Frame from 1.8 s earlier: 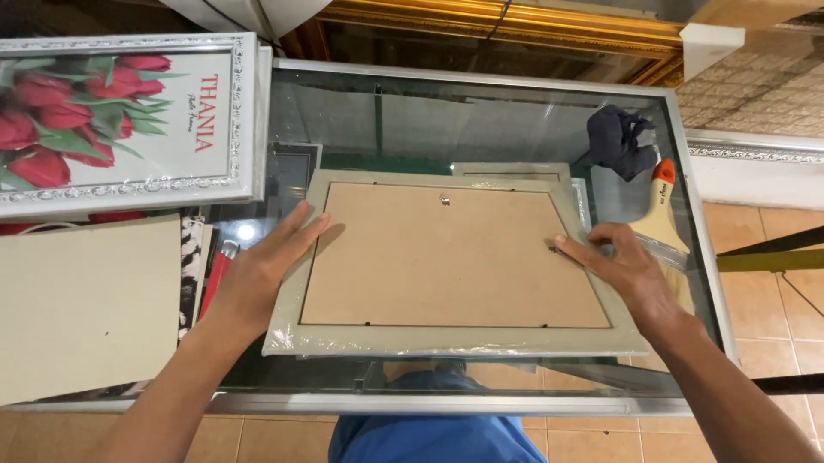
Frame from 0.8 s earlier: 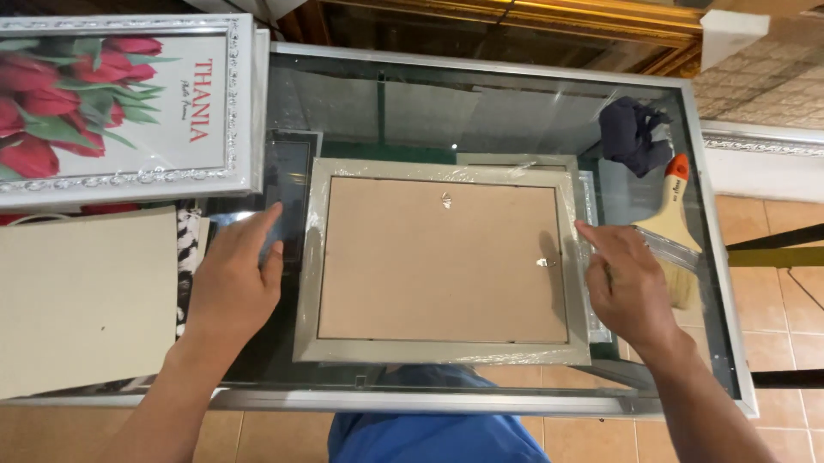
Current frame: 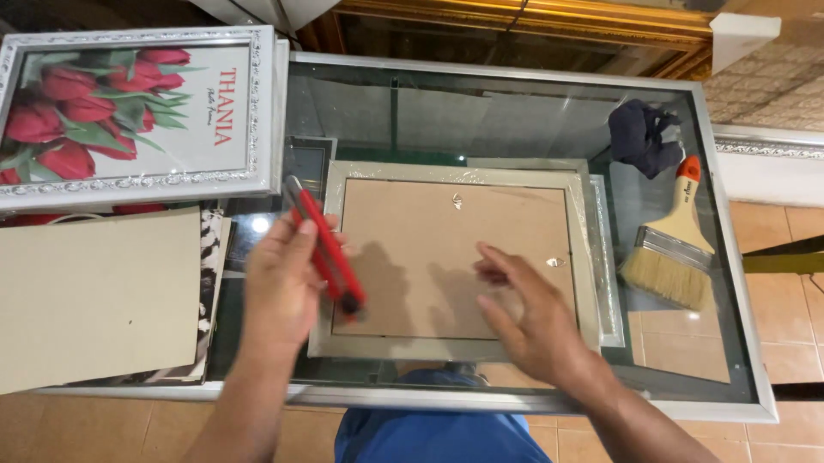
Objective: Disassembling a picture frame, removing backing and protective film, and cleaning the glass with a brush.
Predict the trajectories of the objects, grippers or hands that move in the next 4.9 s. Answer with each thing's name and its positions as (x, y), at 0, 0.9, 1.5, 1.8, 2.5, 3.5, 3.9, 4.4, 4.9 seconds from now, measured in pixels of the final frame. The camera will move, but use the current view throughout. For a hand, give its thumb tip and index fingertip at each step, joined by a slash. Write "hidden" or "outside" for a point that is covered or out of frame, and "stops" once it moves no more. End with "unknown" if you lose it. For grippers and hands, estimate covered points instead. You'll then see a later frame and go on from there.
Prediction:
red utility knife: (326, 250) (397, 195) (377, 193) (374, 270) (392, 181) (620, 252) (639, 358) (425, 225) (321, 197)
left hand: (307, 224)/(311, 208) (333, 165)/(336, 156) (332, 170)/(337, 161) (332, 168)/(337, 159) (335, 168)/(342, 156) (352, 165)/(342, 157) (351, 165)/(341, 158) (414, 240)/(427, 209) (343, 201)/(342, 178)
right hand: (483, 302)/(480, 246) (411, 213)/(406, 176) (392, 198)/(376, 180) (376, 276)/(369, 261) (406, 182)/(393, 174) (632, 253)/(624, 248) (660, 364)/(652, 359) (427, 245)/(443, 190) (535, 190)/(549, 166)

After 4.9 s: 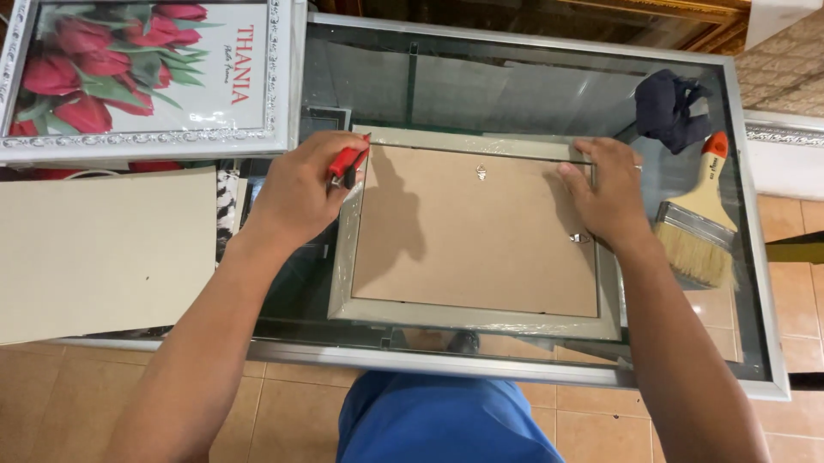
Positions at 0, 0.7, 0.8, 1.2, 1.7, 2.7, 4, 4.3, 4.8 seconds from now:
red utility knife: (345, 163) (334, 330) (353, 310) (590, 280) (472, 275) (581, 142) (633, 170) (643, 186) (617, 325)
left hand: (364, 170)/(364, 146) (321, 343)/(355, 308) (349, 331)/(376, 290) (584, 298)/(603, 286) (471, 295)/(490, 290) (578, 160)/(595, 146) (394, 133)/(397, 118) (385, 134)/(386, 131) (381, 136)/(379, 127)
right hand: (558, 169)/(575, 145) (576, 162)/(580, 147) (579, 162)/(583, 147) (597, 149)/(582, 137) (591, 152)/(580, 140) (646, 151)/(624, 124) (595, 175)/(601, 155) (607, 190)/(609, 171) (567, 327)/(562, 291)

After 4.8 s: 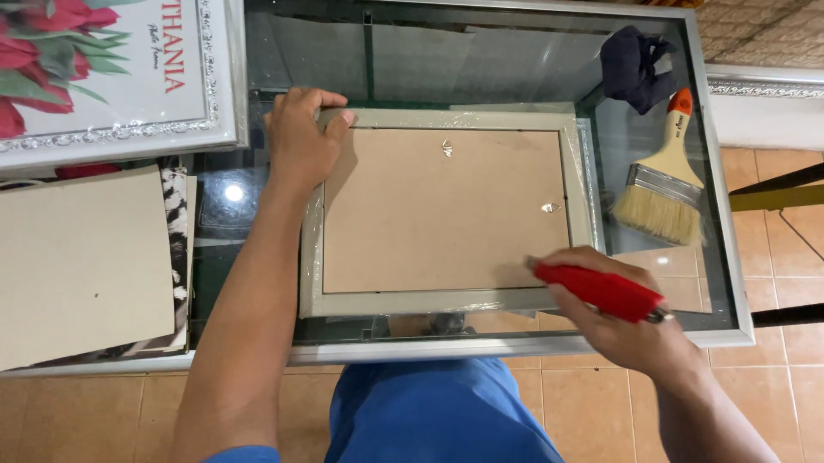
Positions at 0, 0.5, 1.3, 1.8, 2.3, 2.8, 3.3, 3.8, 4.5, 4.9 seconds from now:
red utility knife: (600, 291) (370, 258) (607, 216) (292, 220) (266, 228) (238, 236) stops
left hand: (346, 120)/(343, 110) (334, 119)/(341, 109) (343, 118)/(341, 100) (295, 194)/(278, 172) (325, 185)/(319, 180) (374, 136)/(368, 132) (367, 127)/(369, 138) (326, 207)/(320, 213) (318, 209)/(321, 215) (365, 266)/(364, 281)
right hand: (550, 298)/(543, 263) (359, 293)/(335, 283) (577, 246)/(574, 237) (446, 205)/(443, 178) (538, 152)/(541, 146) (515, 138)/(522, 136) (525, 139)/(530, 142) (565, 208)/(570, 216) (573, 199)/(571, 210) (538, 274)/(536, 274)

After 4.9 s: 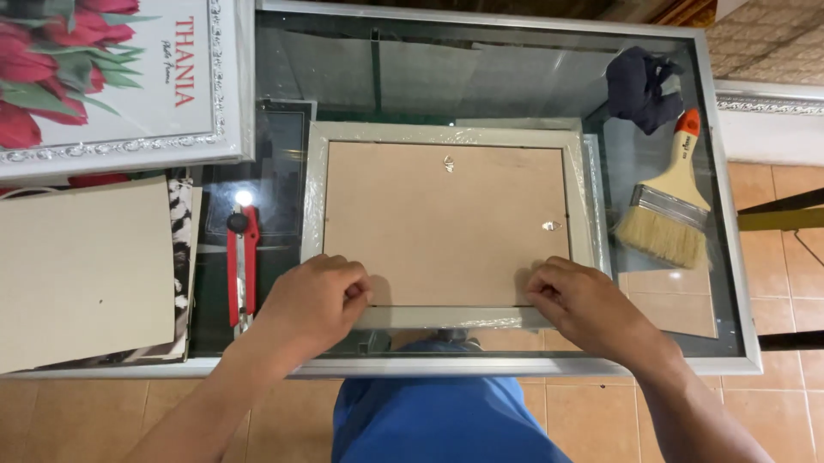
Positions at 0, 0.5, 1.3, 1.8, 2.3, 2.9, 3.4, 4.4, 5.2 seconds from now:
brown backing board with metal hangers: (447, 224) (447, 224) (443, 232) (442, 87) (441, 38) (430, 82) (432, 78) (435, 70) (435, 70)
left hand: (360, 287)/(359, 302) (367, 299)/(364, 314) (324, 132)/(332, 135) (246, 74)/(320, 46) (339, 61)/(323, 33) (356, 94)/(335, 62) (350, 84)/(332, 52) (382, 192)/(370, 159) (397, 239)/(390, 226)
right hand: (536, 298)/(534, 298) (528, 307)/(531, 317) (444, 174)/(450, 175) (508, 35)/outside outside outside (378, 3)/outside (524, 177)/(536, 143) (500, 224)/(506, 206)

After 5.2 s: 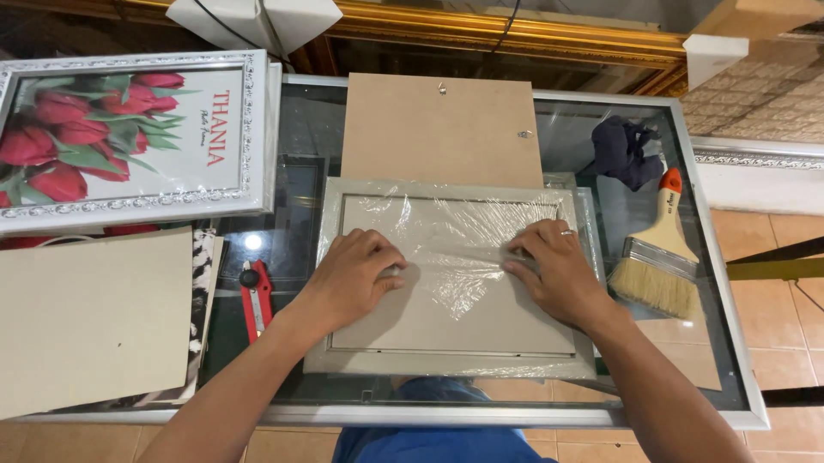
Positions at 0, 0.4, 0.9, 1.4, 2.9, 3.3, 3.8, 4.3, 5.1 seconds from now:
clear plastic film: (453, 257) (457, 255) (463, 248) (478, 175) (479, 154) (470, 128) (465, 130) (461, 122) (448, 127)
left hand: (406, 283)/(400, 270) (403, 271)/(393, 268) (397, 250)/(389, 251) (432, 225)/(452, 166) (409, 157)/(390, 141) (374, 130)/(374, 131) (394, 153)/(372, 118) (427, 136)/(414, 135) (394, 174)/(356, 120)
right hand: (504, 269)/(509, 251) (512, 254)/(510, 255) (534, 242)/(530, 239) (535, 196)/(553, 148) (550, 120)/(550, 111) (582, 90)/(590, 73) (499, 177)/(500, 146) (497, 163)/(493, 143) (529, 239)/(533, 200)

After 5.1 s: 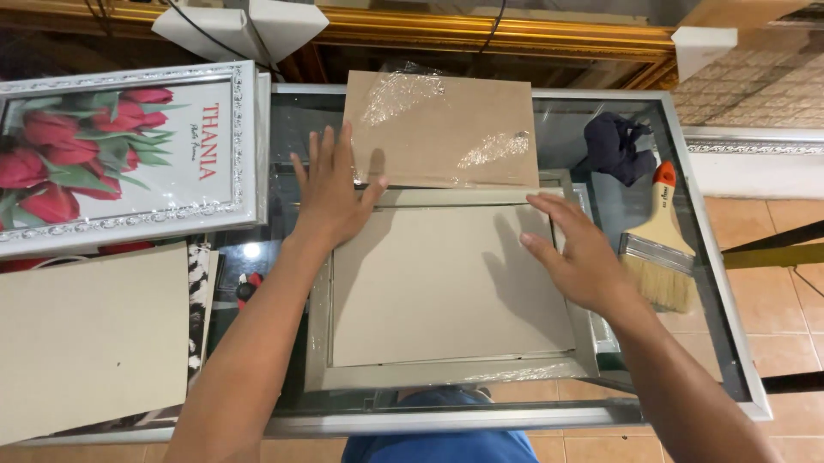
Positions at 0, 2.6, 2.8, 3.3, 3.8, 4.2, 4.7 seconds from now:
wide paintbrush with orange-tipped handle: (659, 238) (659, 238) (659, 238) (664, 246) (449, 239) (522, 232) (352, 286)
left hand: (385, 180)/(345, 127) (336, 233)/(323, 217) (344, 229)/(318, 200) (339, 231)/(321, 193) (336, 205)/(330, 198) (332, 201)/(325, 195) (333, 199)/(326, 196)

